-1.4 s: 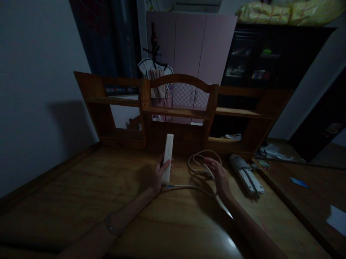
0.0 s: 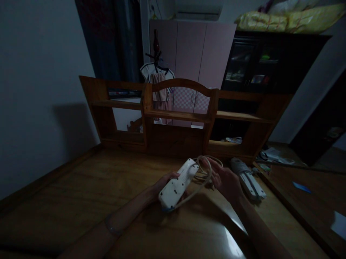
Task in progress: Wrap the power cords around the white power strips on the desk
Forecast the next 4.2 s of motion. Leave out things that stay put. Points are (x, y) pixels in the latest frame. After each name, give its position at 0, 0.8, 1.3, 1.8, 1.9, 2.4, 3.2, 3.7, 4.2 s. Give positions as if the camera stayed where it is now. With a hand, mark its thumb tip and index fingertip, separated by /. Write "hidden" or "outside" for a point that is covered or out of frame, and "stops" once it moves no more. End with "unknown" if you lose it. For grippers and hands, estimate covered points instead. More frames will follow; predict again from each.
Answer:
white power strip with cord: (178, 185) (180, 201) (179, 204) (181, 215) (182, 215) (181, 206) (179, 208) (175, 190) (172, 181)
left hand: (178, 174)/(188, 189) (178, 204)/(191, 201) (178, 212)/(190, 211) (178, 215)/(192, 197) (179, 224)/(196, 207) (183, 205)/(196, 195) (184, 202)/(189, 208) (177, 172)/(188, 185) (175, 164)/(184, 175)
right hand: (219, 167)/(208, 159) (203, 172)/(195, 166) (195, 187)/(191, 172) (198, 174)/(195, 176) (199, 174)/(196, 176) (205, 170)/(201, 167) (203, 179)/(201, 166) (196, 178)/(192, 172) (197, 180)/(197, 183)

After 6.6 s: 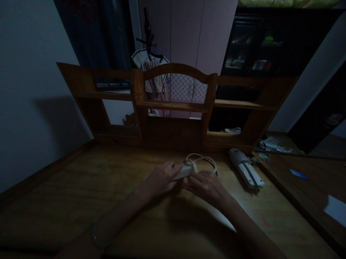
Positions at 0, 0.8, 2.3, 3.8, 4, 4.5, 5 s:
white power strip with cord: (181, 173) (189, 200) (163, 165) (176, 163) (182, 167) (188, 187) (188, 188)
left hand: (177, 180)/(184, 167) (191, 210)/(193, 193) (168, 154)/(166, 148) (181, 167)/(177, 158) (181, 174)/(183, 165) (191, 195)/(190, 180) (190, 204)/(189, 180)
right hand: (187, 186)/(190, 185) (194, 186)/(208, 185) (198, 169)/(200, 171) (198, 185)/(194, 180) (196, 189)/(192, 183) (196, 177)/(204, 176) (196, 167)/(192, 171)

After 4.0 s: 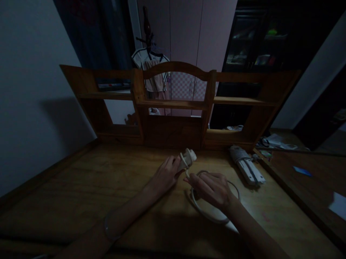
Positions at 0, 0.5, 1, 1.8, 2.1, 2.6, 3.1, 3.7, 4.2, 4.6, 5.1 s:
white power strip with cord: (181, 164) (187, 183) (187, 183) (181, 169) (165, 162) (149, 154) (145, 158) (152, 164) (166, 189) (179, 211) (181, 201)
left hand: (181, 171)/(182, 162) (190, 191)/(189, 176) (189, 199)/(188, 176) (187, 182)/(180, 159) (167, 154)/(167, 150) (143, 142)/(157, 146) (147, 144)/(157, 145) (157, 148)/(166, 153) (178, 166)/(184, 173) unknown
right hand: (194, 184)/(190, 179) (195, 173)/(203, 172) (195, 163)/(191, 168) (193, 167)/(196, 176) (191, 169)/(191, 171) (207, 156)/(212, 164) (176, 98)/(185, 100) (179, 124)/(193, 131) (162, 136)/(173, 141) (172, 137)/(178, 139) (181, 150)/(185, 149)

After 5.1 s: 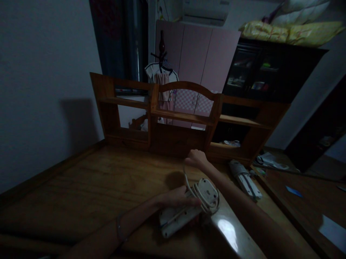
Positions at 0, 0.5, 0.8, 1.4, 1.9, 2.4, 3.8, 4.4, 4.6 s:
white power strip with cord: (188, 209) (180, 183) (176, 180) (174, 177) (174, 177) (163, 161) (189, 181) (197, 185) (192, 177)
left hand: (199, 203)/(202, 199) (190, 183)/(191, 178) (188, 174)/(187, 172) (183, 167)/(182, 169) (183, 166)/(179, 165) (171, 155)/(160, 147) (198, 189)/(196, 177) (197, 198)/(193, 181) (195, 190)/(189, 169)
right hand: (188, 160)/(191, 159) (194, 165)/(199, 171) (197, 171)/(201, 179) (196, 175)/(199, 179) (198, 178)/(196, 180) (200, 174)/(198, 174) (183, 171)/(179, 175) (198, 162)/(194, 162) (195, 160)/(191, 162)

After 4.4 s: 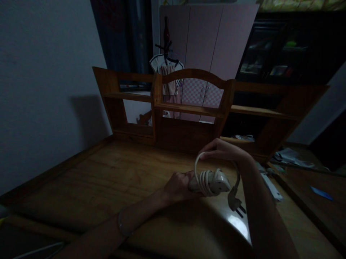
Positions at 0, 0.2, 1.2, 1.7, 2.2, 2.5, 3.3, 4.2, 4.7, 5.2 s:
white power strip with cord: (203, 183) (198, 174) (169, 157) (169, 157) (177, 163) (189, 176) (202, 184) (197, 176) (178, 163) (181, 163)
left hand: (204, 197)/(199, 178) (201, 189)/(194, 165) (176, 154)/(171, 149) (176, 153)/(170, 149) unknown
right hand: (204, 158)/(200, 158) (201, 156)/(197, 158) (198, 155)/(200, 158) (210, 156)/(202, 153) (188, 165)/(189, 167) (181, 170)/(184, 170) (196, 166)/(202, 172) (196, 156)/(202, 164) (192, 145)/(190, 156) (189, 151)/(196, 162)

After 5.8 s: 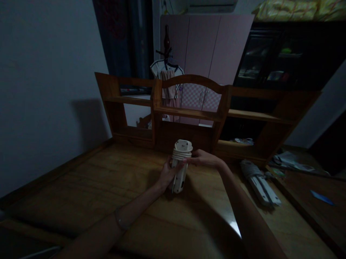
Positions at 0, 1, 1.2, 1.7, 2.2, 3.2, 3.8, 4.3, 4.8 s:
white power strip with cord: (180, 167) (183, 169) (185, 171) (186, 175) (188, 174) stops
left hand: (183, 162)/(180, 157) (180, 159)/(184, 158) (182, 162)/(184, 159) (181, 163)/(185, 162) (183, 165)/(188, 162) (184, 166)/(187, 160) (184, 168)/(187, 163) (186, 167)/(187, 161) (188, 169)/(184, 159)
right hand: (187, 160)/(193, 165) (186, 160)/(194, 165) (187, 162)/(193, 167) (187, 164)/(195, 169) (189, 167)/(197, 169) (190, 167)/(197, 169) (190, 164)/(198, 171) (193, 164)/(201, 168) (190, 166)/(198, 167)

